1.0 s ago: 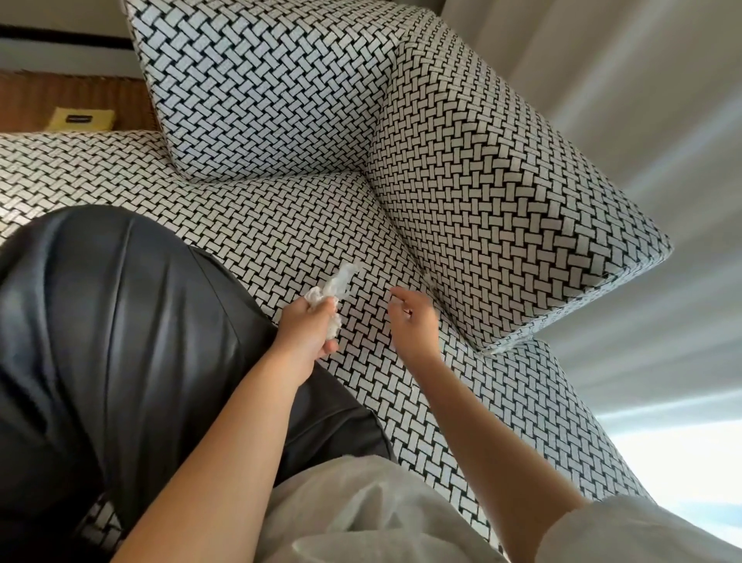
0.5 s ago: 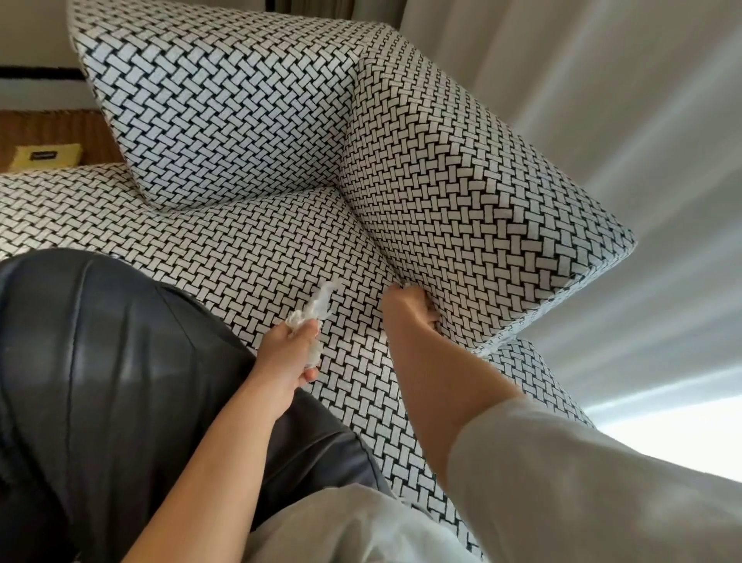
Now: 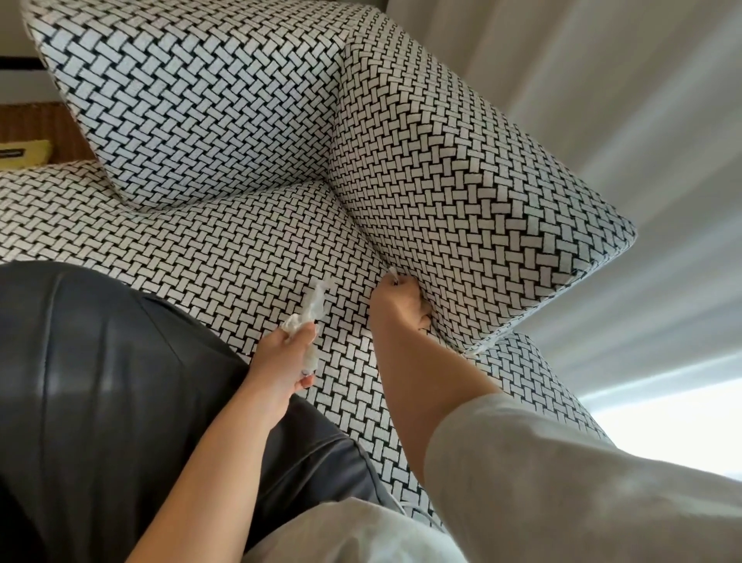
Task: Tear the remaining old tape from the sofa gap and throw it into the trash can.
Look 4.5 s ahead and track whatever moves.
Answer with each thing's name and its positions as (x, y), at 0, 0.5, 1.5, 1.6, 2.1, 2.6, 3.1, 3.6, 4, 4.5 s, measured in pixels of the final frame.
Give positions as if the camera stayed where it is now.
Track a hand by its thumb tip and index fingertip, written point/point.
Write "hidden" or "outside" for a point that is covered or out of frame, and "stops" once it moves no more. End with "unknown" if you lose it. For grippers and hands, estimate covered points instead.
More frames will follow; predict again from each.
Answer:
crumpled wad of white tape: (307, 319) (321, 332) (323, 354) (323, 355) (322, 352) (316, 353) (326, 358) (324, 377) stops
small translucent tape scrap: (393, 274) (377, 285) hidden hidden hidden hidden hidden hidden hidden hidden
strip of whitish tape: hidden hidden (485, 347) (485, 347) (482, 345) (481, 343) (484, 362) (352, 335) hidden hidden
left hand: (316, 323)/(321, 326) (332, 338)/(335, 333) (331, 323)/(333, 332) (329, 329)/(328, 334) (329, 332)/(329, 336) (326, 330)/(322, 330) (337, 342)/(333, 344) (340, 347)/(351, 360) (344, 339)/(346, 365) (345, 337)/(346, 362)
right hand: (395, 272)/(396, 280) (381, 290)/(381, 286) (457, 366)/(489, 353) (461, 360)/(506, 348) (464, 348)/(480, 347) (488, 344)/(488, 349) (487, 369)/(484, 384) (353, 359)/(343, 367) (423, 365)/(423, 351) (465, 350)/(488, 347)

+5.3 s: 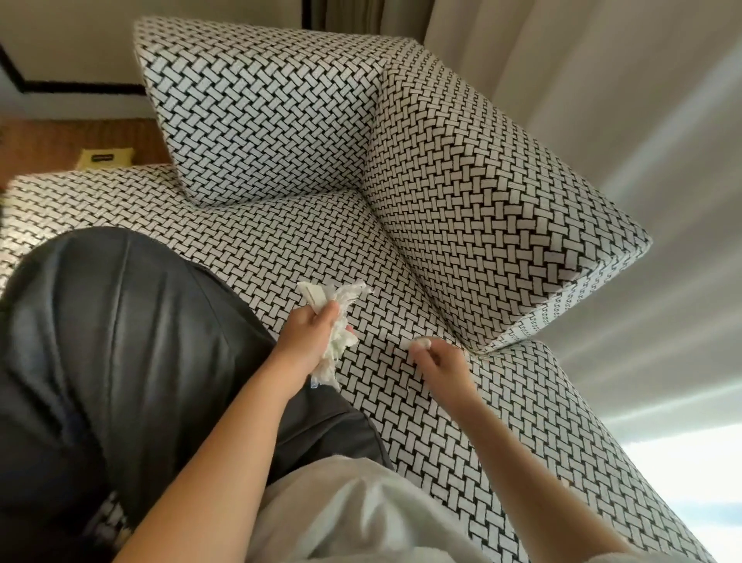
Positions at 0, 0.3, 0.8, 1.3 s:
crumpled wad of white tape: (332, 330) (280, 290) outside outside
small white tape scrap: (421, 345) (327, 245) (10, 176) outside
left hand: (337, 296)/(348, 313) (292, 251)/(292, 260) (19, 222)/(21, 237) outside
right hand: (411, 341)/(416, 365) (312, 248)/(290, 261) outside outside

